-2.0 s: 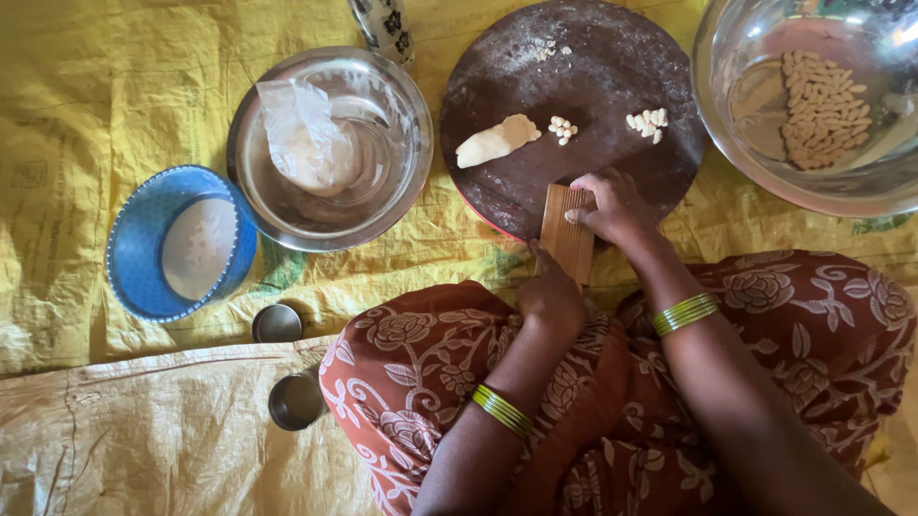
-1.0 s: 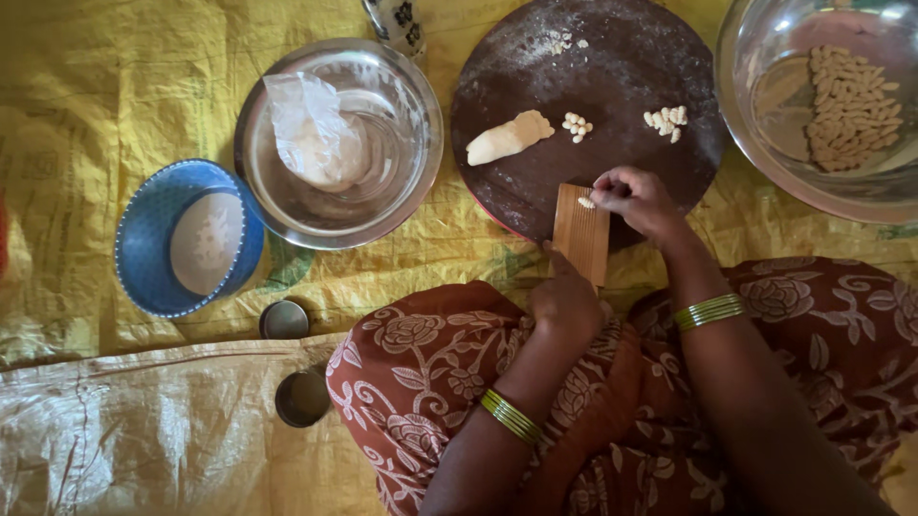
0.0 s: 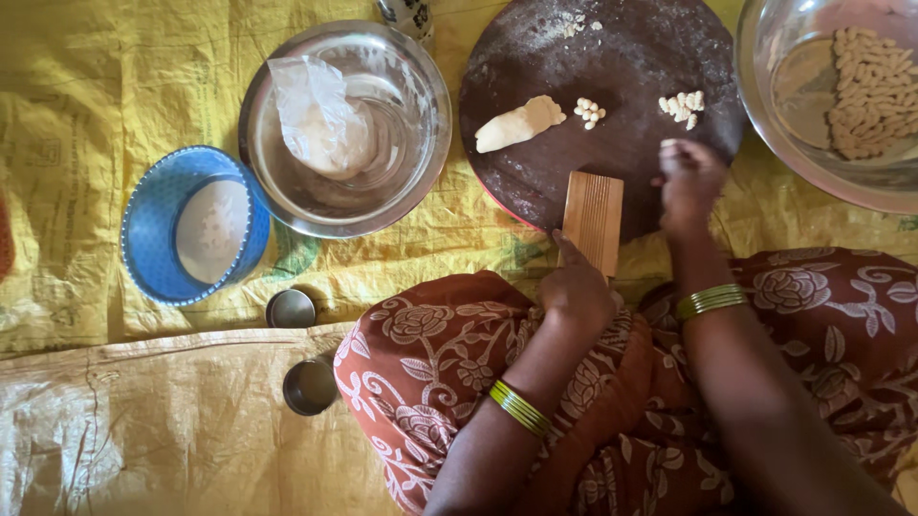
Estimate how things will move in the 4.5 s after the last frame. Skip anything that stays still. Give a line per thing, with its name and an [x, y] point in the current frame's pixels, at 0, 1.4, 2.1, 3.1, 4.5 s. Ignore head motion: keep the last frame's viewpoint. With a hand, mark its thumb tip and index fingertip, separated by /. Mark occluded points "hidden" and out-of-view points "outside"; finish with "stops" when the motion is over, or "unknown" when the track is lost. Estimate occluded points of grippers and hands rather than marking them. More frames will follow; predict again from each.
small dough piece: hidden [591, 106] [600, 168] hidden [601, 179]
left hand: [613, 296]/[556, 235] [611, 298]/[565, 248] stops
right hand: [669, 149]/[674, 141] [600, 145]/[600, 107] [608, 172]/[604, 170] [592, 210]/[600, 188] [609, 159]/[616, 151]

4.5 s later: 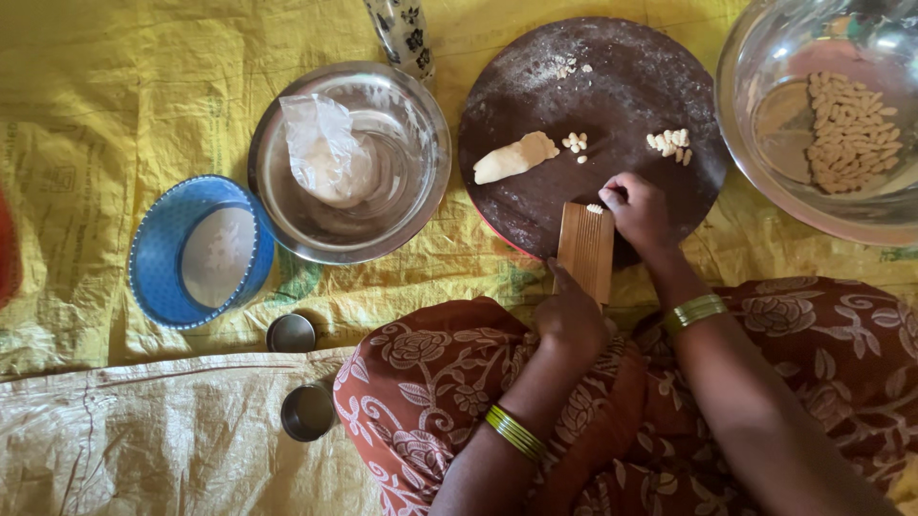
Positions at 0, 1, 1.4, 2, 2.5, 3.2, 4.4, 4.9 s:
small dough piece: [594, 209] [685, 158] [679, 154] hidden hidden hidden hidden hidden
small dough piece: [581, 159] [581, 159] [581, 159] [584, 159] [602, 206] hidden [586, 205] [592, 201]
left hand: [609, 325]/[563, 276] [611, 327]/[550, 260] [612, 326]/[562, 272] [609, 327]/[567, 282] [608, 321]/[558, 271] [610, 324]/[551, 267] stops
right hand: [601, 190]/[607, 183] [693, 153]/[697, 152] [671, 165]/[671, 160] [581, 158]/[592, 151] [605, 207]/[601, 204] [584, 238]/[586, 216] [594, 183]/[595, 185] [590, 198]/[595, 191]

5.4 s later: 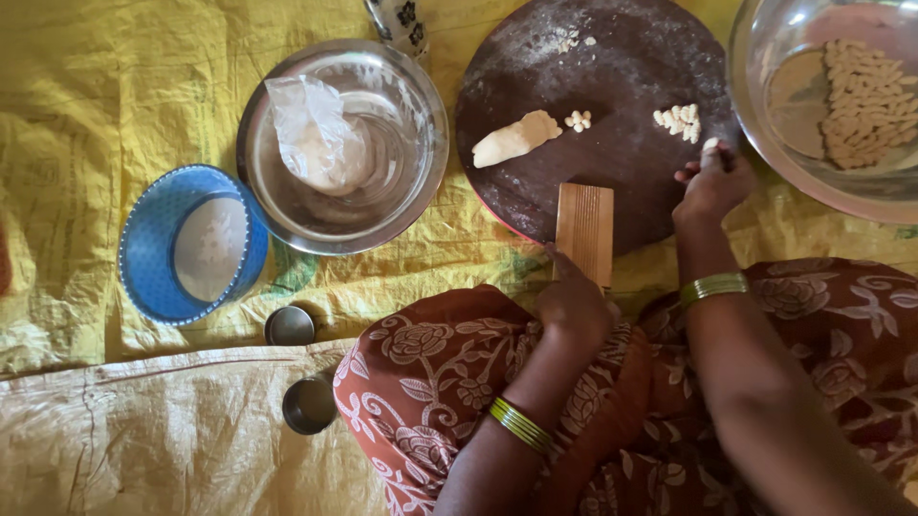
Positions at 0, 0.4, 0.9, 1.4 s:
small dough piece: [710, 143] [702, 126] [702, 123] hidden
left hand: [609, 304]/[549, 243] [610, 306]/[547, 247] [613, 308]/[548, 246] [612, 311]/[564, 259]
right hand: [712, 142]/[713, 142] [704, 127]/[703, 130] [709, 143]/[709, 134] [615, 138]/[615, 131]

